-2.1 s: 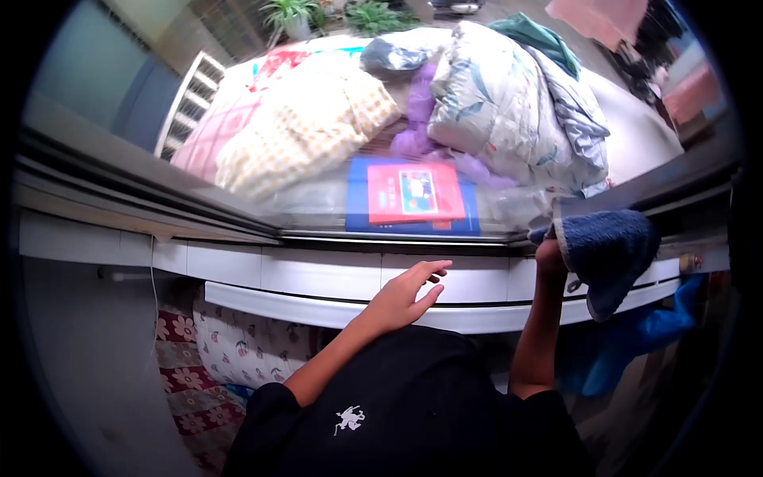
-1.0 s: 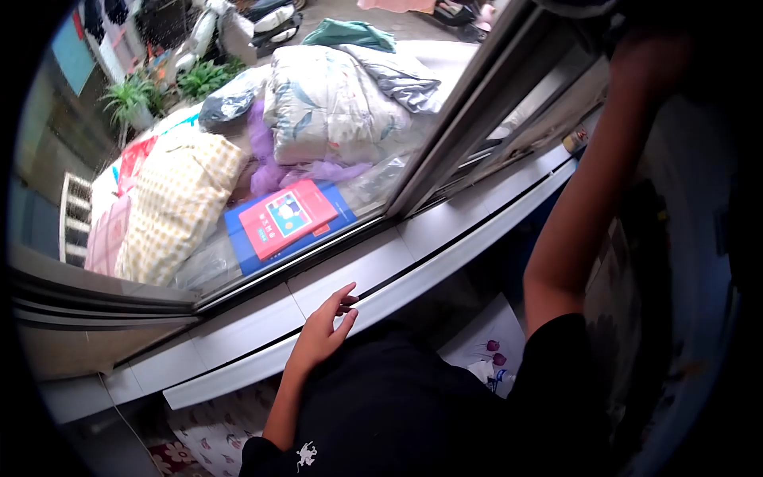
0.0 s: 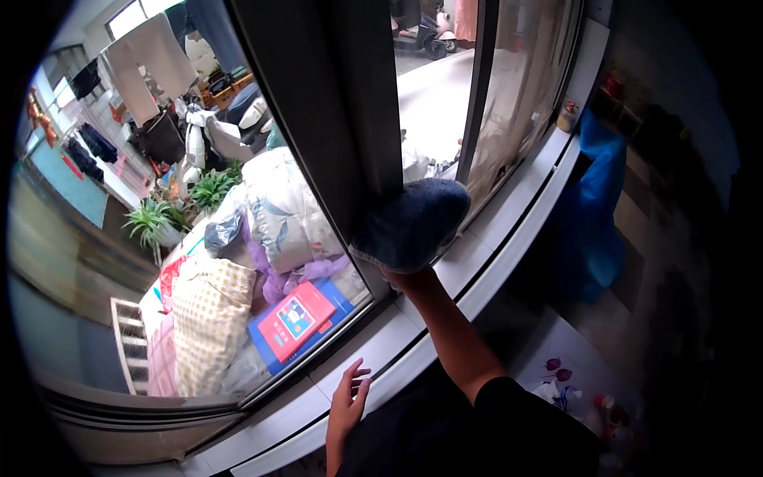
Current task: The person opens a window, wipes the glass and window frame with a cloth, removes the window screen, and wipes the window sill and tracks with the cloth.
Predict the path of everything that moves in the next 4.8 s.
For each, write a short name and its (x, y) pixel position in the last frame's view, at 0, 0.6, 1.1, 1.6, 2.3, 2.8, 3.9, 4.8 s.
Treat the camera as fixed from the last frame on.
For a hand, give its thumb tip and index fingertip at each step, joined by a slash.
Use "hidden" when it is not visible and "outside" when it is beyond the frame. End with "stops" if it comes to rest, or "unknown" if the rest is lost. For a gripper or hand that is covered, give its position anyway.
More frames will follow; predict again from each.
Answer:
blue cleaning cloth: (411, 224) (404, 204) (405, 216) (437, 222) (524, 253) (533, 231) (560, 102) (565, 106)
framed mesh window screen: (519, 89) (519, 89) (519, 89) (519, 89) (539, 108) (524, 114) (463, 60) (541, 67)
left hand: (368, 381)/(360, 361) (397, 363)/(389, 343) (417, 361)/(409, 342) (421, 348)/(423, 330) (471, 196)/(450, 182) (460, 190)/(457, 194) (450, 219)/(450, 237) (447, 208)/(456, 225)
right hand: (358, 234)/(362, 211) (363, 245)/(367, 214) (370, 248)/(370, 221) (430, 227)/(422, 210) (536, 231)/(520, 226) (540, 213)/(527, 212) (554, 108)/(558, 98) (561, 100)/(557, 97)

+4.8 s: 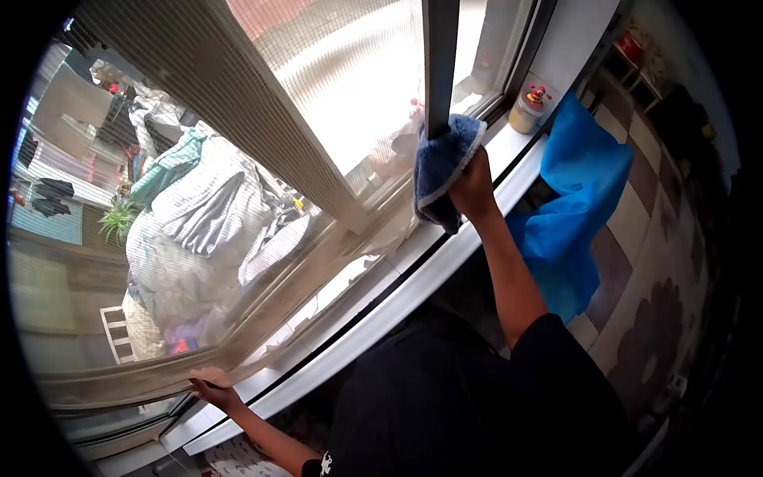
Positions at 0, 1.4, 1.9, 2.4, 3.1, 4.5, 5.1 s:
blue cleaning cloth: (444, 165) outside outside outside (426, 216) (539, 129) (653, 51)
framed mesh window screen: (227, 179) hidden hidden hidden (220, 328) (141, 339) (198, 354)
left hand: (184, 373)/(203, 380) (192, 361)/(174, 369) unknown

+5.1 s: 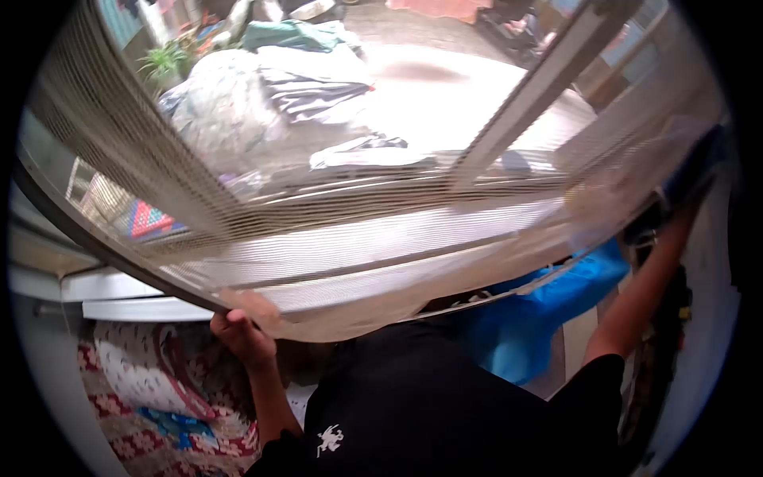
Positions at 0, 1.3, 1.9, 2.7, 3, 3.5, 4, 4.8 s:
blue cleaning cloth: (685, 176) (701, 225) (608, 254) (584, 246) (578, 252) (573, 254) (567, 256) (631, 260)
framed mesh window screen: (370, 149) (611, 194) (583, 172) (468, 282) (457, 301) (451, 320) (481, 313) (458, 316)
left hand: (230, 311)/(246, 310) (226, 336)/(238, 293) (256, 380)/(300, 352) (353, 336)/(333, 325) (362, 331)/(349, 319) (338, 347)/(321, 325) (243, 371)/(300, 360) (254, 357)/(302, 356)
right hand: (694, 147)/(708, 136) (712, 198)/(721, 193) (619, 232)/(625, 223) (610, 252)/(616, 242) (614, 254)/(604, 240) unknown

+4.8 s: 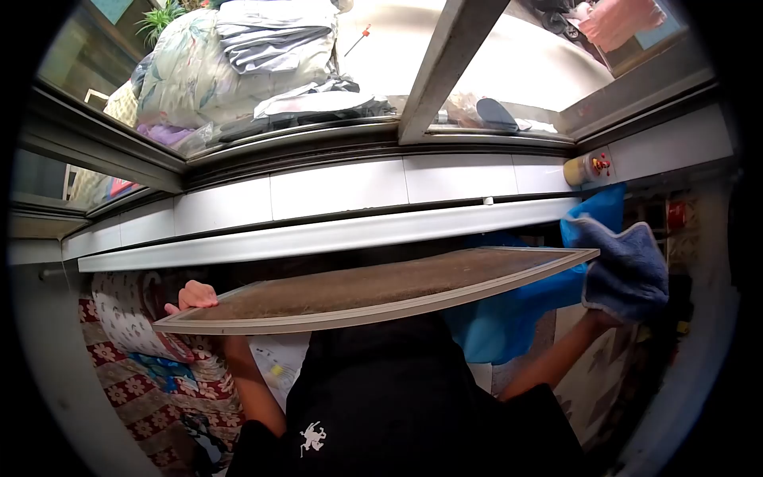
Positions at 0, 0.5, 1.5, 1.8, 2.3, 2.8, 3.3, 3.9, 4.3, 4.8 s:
blue cleaning cloth: (624, 270) (529, 232) (433, 269) (295, 279) (248, 287) (423, 252) (612, 270) (495, 267) (570, 255) (556, 260)
framed mesh window screen: (381, 290) (337, 286) (260, 284) (237, 284) (365, 270) (494, 242) (437, 291) (388, 300) (422, 92) outside
left hand: (164, 304)/(202, 308) (163, 295)/(195, 302) (166, 284)/(200, 290) (170, 280)/(209, 287) (168, 277)/(203, 285) (169, 271)/(201, 277) (164, 294)/(205, 285) (196, 293)/(215, 265) (155, 280)/(170, 250) (121, 265)/(143, 245)
right hand: (613, 258)/(609, 242) (521, 246)/(528, 223) (393, 269)/(433, 246) (224, 296)/(234, 281) (148, 300)/(160, 295) (323, 260)/(348, 247) (653, 294)/(650, 267) (506, 265)/(492, 255) (582, 248)/(582, 229) (590, 227)/(585, 214)

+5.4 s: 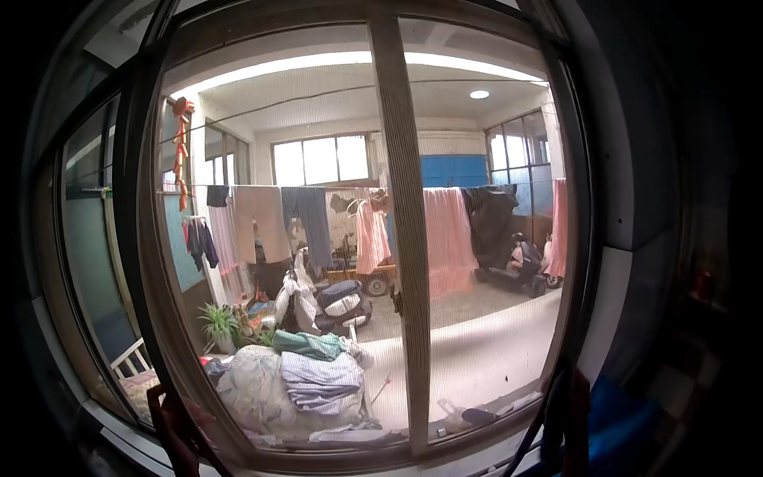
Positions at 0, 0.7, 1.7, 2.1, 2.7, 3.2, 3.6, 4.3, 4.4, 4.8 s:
blue cleaning cloth: (558, 411) (507, 375) (488, 362) (488, 364) (486, 348) (483, 357) (487, 362) (443, 390) (439, 393) (471, 391)
framed mesh window screen: (358, 250) (341, 238) (308, 224) (303, 225) (330, 285) (351, 388) (351, 393) (323, 392) (323, 392) (350, 405)
left hand: (167, 411)/(184, 412) (196, 348)/(200, 362) (198, 331)/(202, 345) (199, 333)/(203, 345) (203, 321)/(210, 337) (197, 314)/(203, 323) (214, 316)/(218, 338) (183, 332)/(159, 319) (180, 341)/(166, 336) (202, 361)/(201, 355)
right hand: (557, 381)/(550, 382) (516, 340)/(521, 341) (505, 320)/(508, 316) (505, 324)/(507, 320) (501, 298)/(509, 291) (494, 294)/(501, 292) (497, 296)/(502, 292) (447, 333)/(454, 330) (441, 344)/(446, 339) (475, 339)/(482, 335)

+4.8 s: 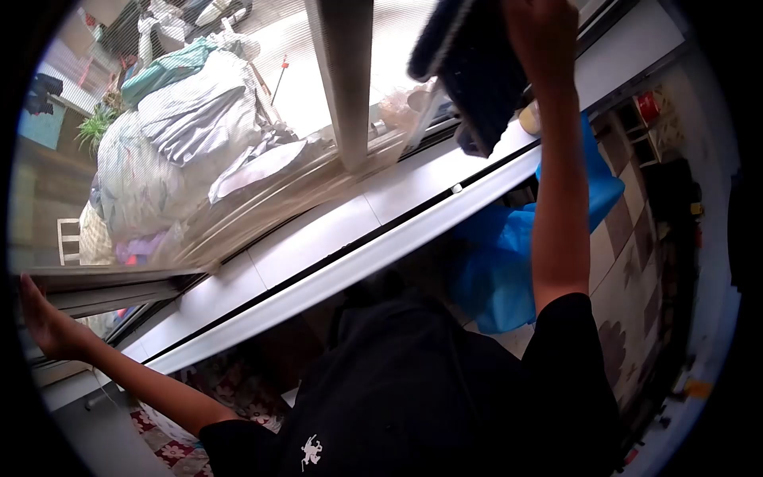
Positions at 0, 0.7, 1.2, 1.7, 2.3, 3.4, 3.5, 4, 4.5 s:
blue cleaning cloth: (473, 69) (535, 225) (455, 278) (320, 263) (61, 172) hidden hidden hidden hidden
framed mesh window screen: (227, 131) (465, 55) (474, 51) hidden hidden hidden hidden hidden hidden
left hand: (30, 289)/(26, 277) (388, 91)/outside (438, 102)/(420, 21) (287, 275)/(296, 267) (164, 309)/(139, 272) (98, 310)/(80, 322) (96, 309)/(78, 321) (83, 310)/(69, 320) (82, 307)/(69, 317)
right hand: outside (564, 185)/(563, 183) (460, 257)/(451, 256) (360, 226)/(336, 201) unknown

